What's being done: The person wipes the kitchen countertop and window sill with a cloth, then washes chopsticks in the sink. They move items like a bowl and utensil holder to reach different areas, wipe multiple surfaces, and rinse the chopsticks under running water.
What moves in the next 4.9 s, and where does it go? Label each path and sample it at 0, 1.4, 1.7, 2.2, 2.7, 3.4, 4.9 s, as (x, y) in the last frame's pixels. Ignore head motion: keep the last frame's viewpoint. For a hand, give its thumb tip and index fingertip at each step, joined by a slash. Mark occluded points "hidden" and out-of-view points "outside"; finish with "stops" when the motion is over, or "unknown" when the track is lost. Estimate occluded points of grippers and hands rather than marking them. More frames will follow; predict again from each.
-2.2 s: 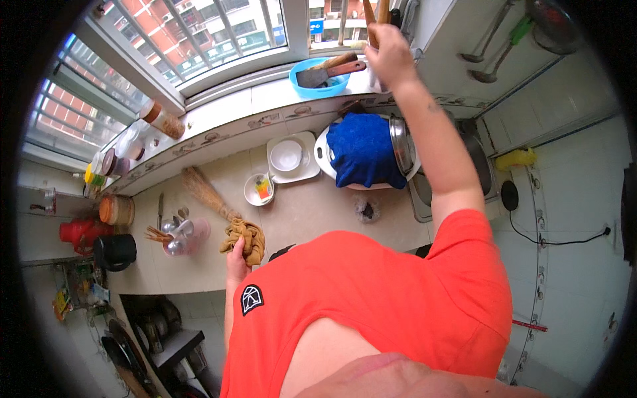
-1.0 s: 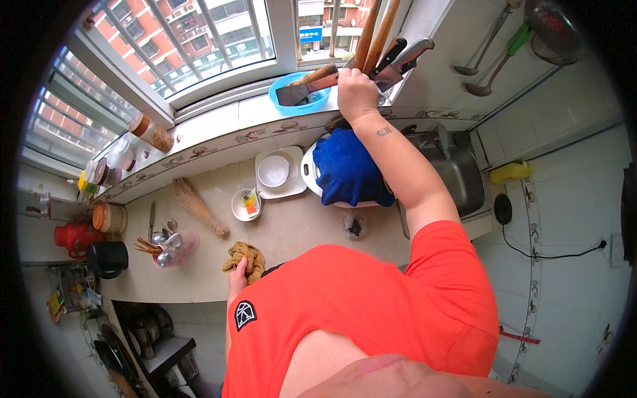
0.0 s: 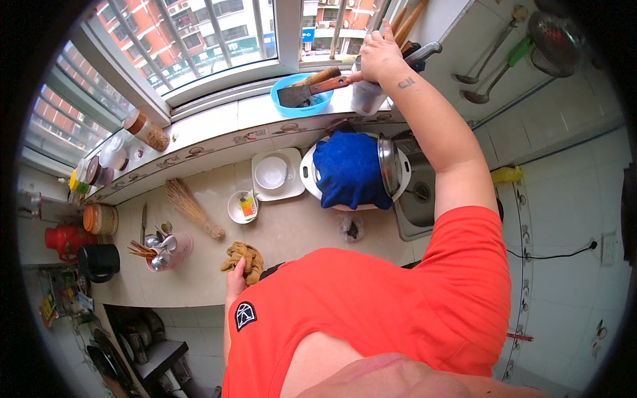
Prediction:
brown cleaning cloth: (245, 261) (251, 248) (273, 231) (301, 240) (305, 237) (303, 237) (191, 102)
bamboo pot brush: (193, 207) (193, 207) (193, 207) (193, 207) (196, 202) (196, 219) (210, 217)
left hand: (242, 257)/(249, 253) (251, 249)/(259, 244) (258, 248)/(266, 233) (230, 247)/(227, 242) (219, 211)/(210, 219) (234, 233)/(228, 221) (227, 224)/(207, 214)
right hand: (352, 80)/(373, 47) (268, 241)/(255, 216) (277, 237)/(264, 225) (314, 260)/(301, 242) (314, 258)/(304, 244) (312, 254)/(304, 244) (195, 100)/(190, 94)

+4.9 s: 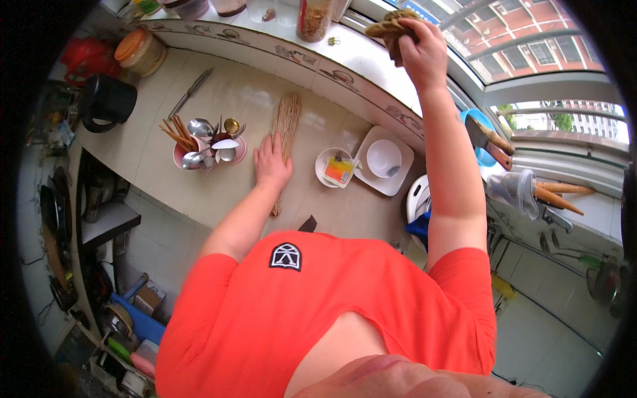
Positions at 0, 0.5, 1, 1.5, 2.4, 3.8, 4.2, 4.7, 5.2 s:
brown cleaning cloth: (395, 33) (367, 30) (369, 30) (375, 36) (370, 36) (370, 37) (391, 52) (437, 79) (437, 80)
right hand: (404, 37)/(402, 25) (371, 25)/(363, 19) (375, 24)/(368, 21) (375, 27)/(382, 25) (363, 17)/(356, 16) (367, 18)/(359, 13) (390, 31)/(383, 26) (439, 68)/(440, 67) (437, 68)/(436, 66)

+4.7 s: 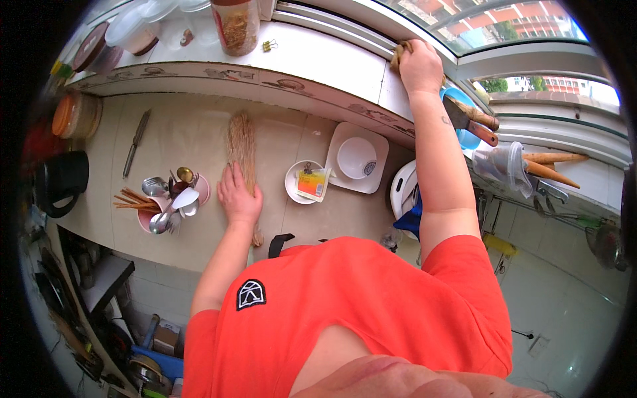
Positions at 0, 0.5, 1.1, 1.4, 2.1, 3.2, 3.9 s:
brown cleaning cloth: (400, 57) (400, 58) (371, 56) (308, 57) (320, 248) (321, 240) (325, 237)
bamboo pot brush: (244, 159) (243, 159) (243, 159) (245, 157) (244, 163) (266, 211) (266, 211)
pink utensil holder with spoons and chopsticks: (174, 203) (174, 203) (174, 203) (174, 203) (174, 203) (173, 182) (336, 99)
left hand: (254, 186)/(234, 164) (253, 185)/(232, 162) (251, 186)/(231, 164) (251, 181)/(232, 159) (248, 176)/(228, 154) (149, 192)/(150, 186) (291, 43)/(288, 57)
right hand: (400, 43)/(401, 42) (398, 44)/(396, 41) (376, 71)/(386, 66) (325, 76)/(330, 64) (337, 252)/(328, 234) (343, 258)/(343, 241) (342, 260)/(342, 247)

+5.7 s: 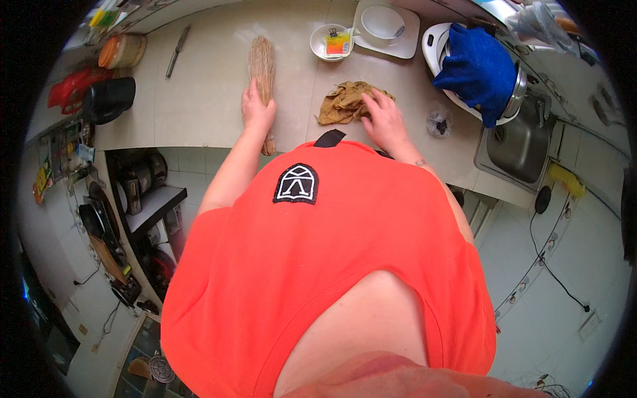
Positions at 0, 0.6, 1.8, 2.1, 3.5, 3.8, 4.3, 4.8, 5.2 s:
brown cleaning cloth: (350, 102) (361, 116) (359, 115) (360, 94) (441, 170) (477, 175) (492, 169) (465, 159) (465, 160)
bamboo pot brush: (263, 80) (266, 77) (263, 82) (241, 94) (321, 95) (342, 101) (375, 124) (318, 79) hidden
small white bowl with colorful packet: (331, 43) (334, 44) hidden hidden outside stops
left hand: (272, 101)/(254, 80) (327, 52)/(325, 49) (286, 93)/(271, 71) (257, 106)/(244, 89) (316, 119)/(323, 100) (341, 126)/(340, 104) (370, 142)/(348, 116) (326, 89)/(306, 78) unknown
right hand: (367, 119)/(366, 99) (377, 126)/(374, 120) (368, 119)/(369, 105) (333, 104)/(325, 86) (432, 177)/(435, 162) (475, 176)/(482, 166) (489, 177)/(497, 168) (460, 170)/(466, 157) (461, 167)/(468, 156)

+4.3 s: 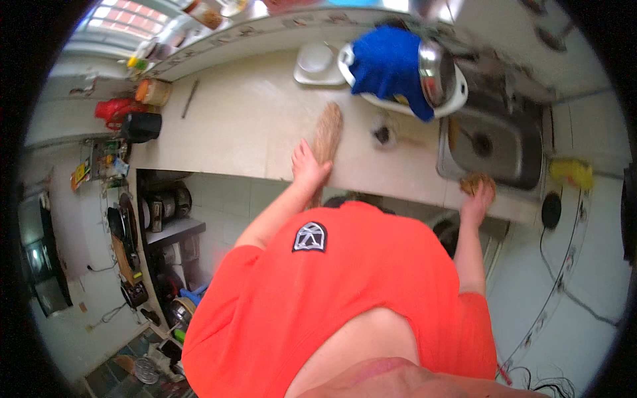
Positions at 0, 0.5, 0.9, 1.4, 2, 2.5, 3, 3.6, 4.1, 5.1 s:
brown cleaning cloth: (476, 185) (439, 177) (440, 178) (427, 183) (421, 178) (409, 162) (408, 167) (405, 177) (434, 189) (362, 169)
bamboo pot brush: (325, 144) (260, 105) outside outside outside stops
left hand: (329, 165)/(306, 141) (269, 114)/(260, 109) outside outside outside (311, 164)/(308, 140) (325, 173)/(311, 140) (338, 184)/(339, 160) (348, 189)/(344, 167) (345, 220)/(342, 205)
right hand: (474, 195)/(481, 182) (436, 190)/(441, 175) (435, 186)/(443, 174) (421, 194)/(434, 182) (414, 189)/(424, 176) (404, 176)/(411, 160) (408, 187)/(407, 169) (403, 189)/(400, 173) (435, 202)/(431, 187) (369, 183)/(358, 168)

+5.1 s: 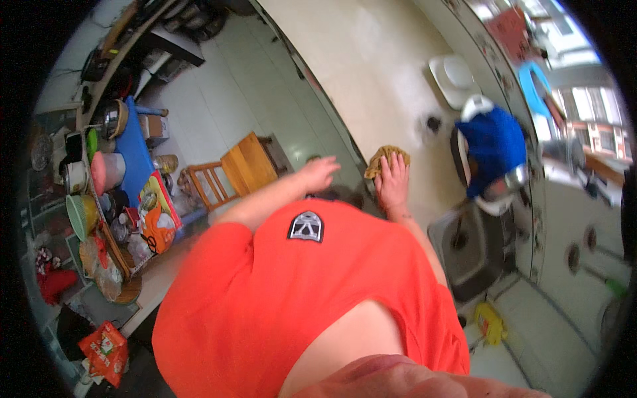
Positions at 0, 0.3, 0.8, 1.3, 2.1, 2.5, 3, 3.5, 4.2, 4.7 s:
brown cleaning cloth: (386, 161) (340, 80) (383, 97) (342, 63) (325, 44) (303, 9) outside outside (341, 23) (378, 86)
left hand: (329, 179)/(337, 166) (283, 175)/(287, 165) (275, 157)/(278, 149) (317, 93)/(317, 64) (318, 90)/(315, 62) (304, 54)/(307, 45) (281, 28)/(285, 19) (277, 16)/(283, 13) (272, 25)/(277, 15) (333, 76)/(345, 53)
right hand: (378, 175)/(384, 157) (324, 91)/(329, 73) (373, 96)/(381, 85) (338, 67)/(337, 54) (318, 54)/(312, 42) (297, 16)/(296, 6) outside outside (333, 27)/(336, 18) (378, 92)/(384, 82)

